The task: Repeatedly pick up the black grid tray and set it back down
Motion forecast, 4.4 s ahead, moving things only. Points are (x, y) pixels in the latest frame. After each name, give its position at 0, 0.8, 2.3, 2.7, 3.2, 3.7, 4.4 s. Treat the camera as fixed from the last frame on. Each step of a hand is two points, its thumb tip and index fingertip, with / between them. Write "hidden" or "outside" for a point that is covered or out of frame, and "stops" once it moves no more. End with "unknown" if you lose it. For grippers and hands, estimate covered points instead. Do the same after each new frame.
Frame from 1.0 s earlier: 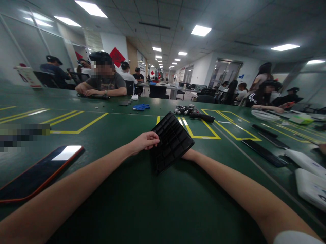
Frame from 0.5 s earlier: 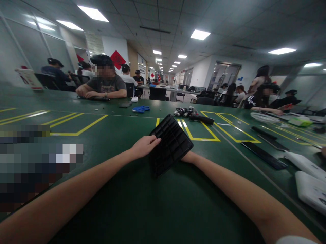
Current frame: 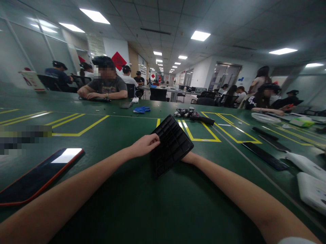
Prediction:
black grid tray: (171, 145) (170, 145) (121, 131) (121, 131) (121, 131) (123, 131) (167, 139)
left hand: (160, 143)/(158, 144) (164, 149)/(161, 142) (159, 144)/(163, 140) (166, 151)/(165, 149) (148, 132)/(147, 135) (124, 133)/(115, 133) (164, 142)/(162, 140)
right hand: (168, 152)/(162, 142) (169, 153)/(162, 142) (175, 142)/(174, 136) (202, 136)/(206, 134) (202, 136)/(206, 134) (202, 136)/(206, 134) (170, 149)/(168, 141)

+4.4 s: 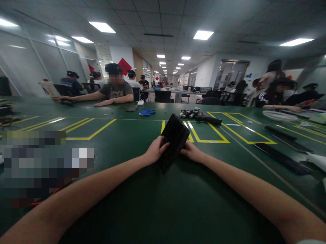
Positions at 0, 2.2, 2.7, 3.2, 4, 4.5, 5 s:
black grid tray: (173, 142) (177, 147) (177, 148) (178, 147) (123, 133) stops
left hand: (169, 144)/(167, 142) (166, 145)/(164, 148) (161, 139)/(160, 140) (167, 148)/(163, 143) (138, 129)/(141, 125) (169, 153)/(173, 149) (165, 145)/(162, 142)

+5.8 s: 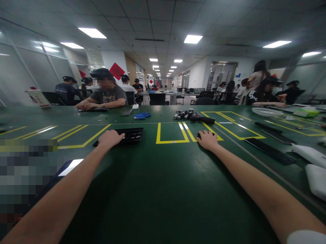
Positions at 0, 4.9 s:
black grid tray: (121, 137) (170, 150)
left hand: (125, 134)/(119, 138) (155, 146)/(156, 147)

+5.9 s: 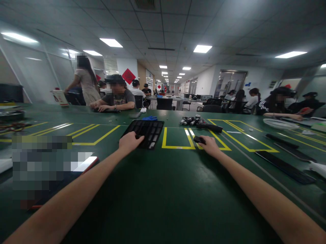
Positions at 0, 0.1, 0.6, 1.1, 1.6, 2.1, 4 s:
black grid tray: (143, 134) (130, 137) (127, 140) (127, 140) (127, 140) (128, 140) (186, 185)
small black plastic block: (200, 140) (207, 143) (210, 145) (208, 144) (207, 144) (207, 144) hidden
left hand: (144, 137)/(137, 140) (135, 138)/(126, 142) (158, 150)/(166, 144) (179, 178)/(183, 174) (159, 153)/(158, 155) (130, 132)/(128, 135) (159, 163)/(159, 161)
right hand: (199, 144)/(199, 138) (207, 144)/(207, 140) (175, 158)/(173, 149) (205, 144)/(206, 139) stops

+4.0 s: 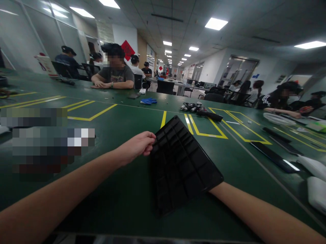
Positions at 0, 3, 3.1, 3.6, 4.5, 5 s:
black grid tray: (182, 165) (183, 165) (183, 165) (184, 164) (136, 118) (135, 120)
small black plastic block: hidden hidden hidden hidden (215, 135) (224, 134)
left hand: (157, 142)/(156, 141) (159, 159)/(160, 161) (159, 159)/(160, 160) (163, 159)/(161, 151) (140, 120)/(131, 122) (158, 128)/(164, 123)

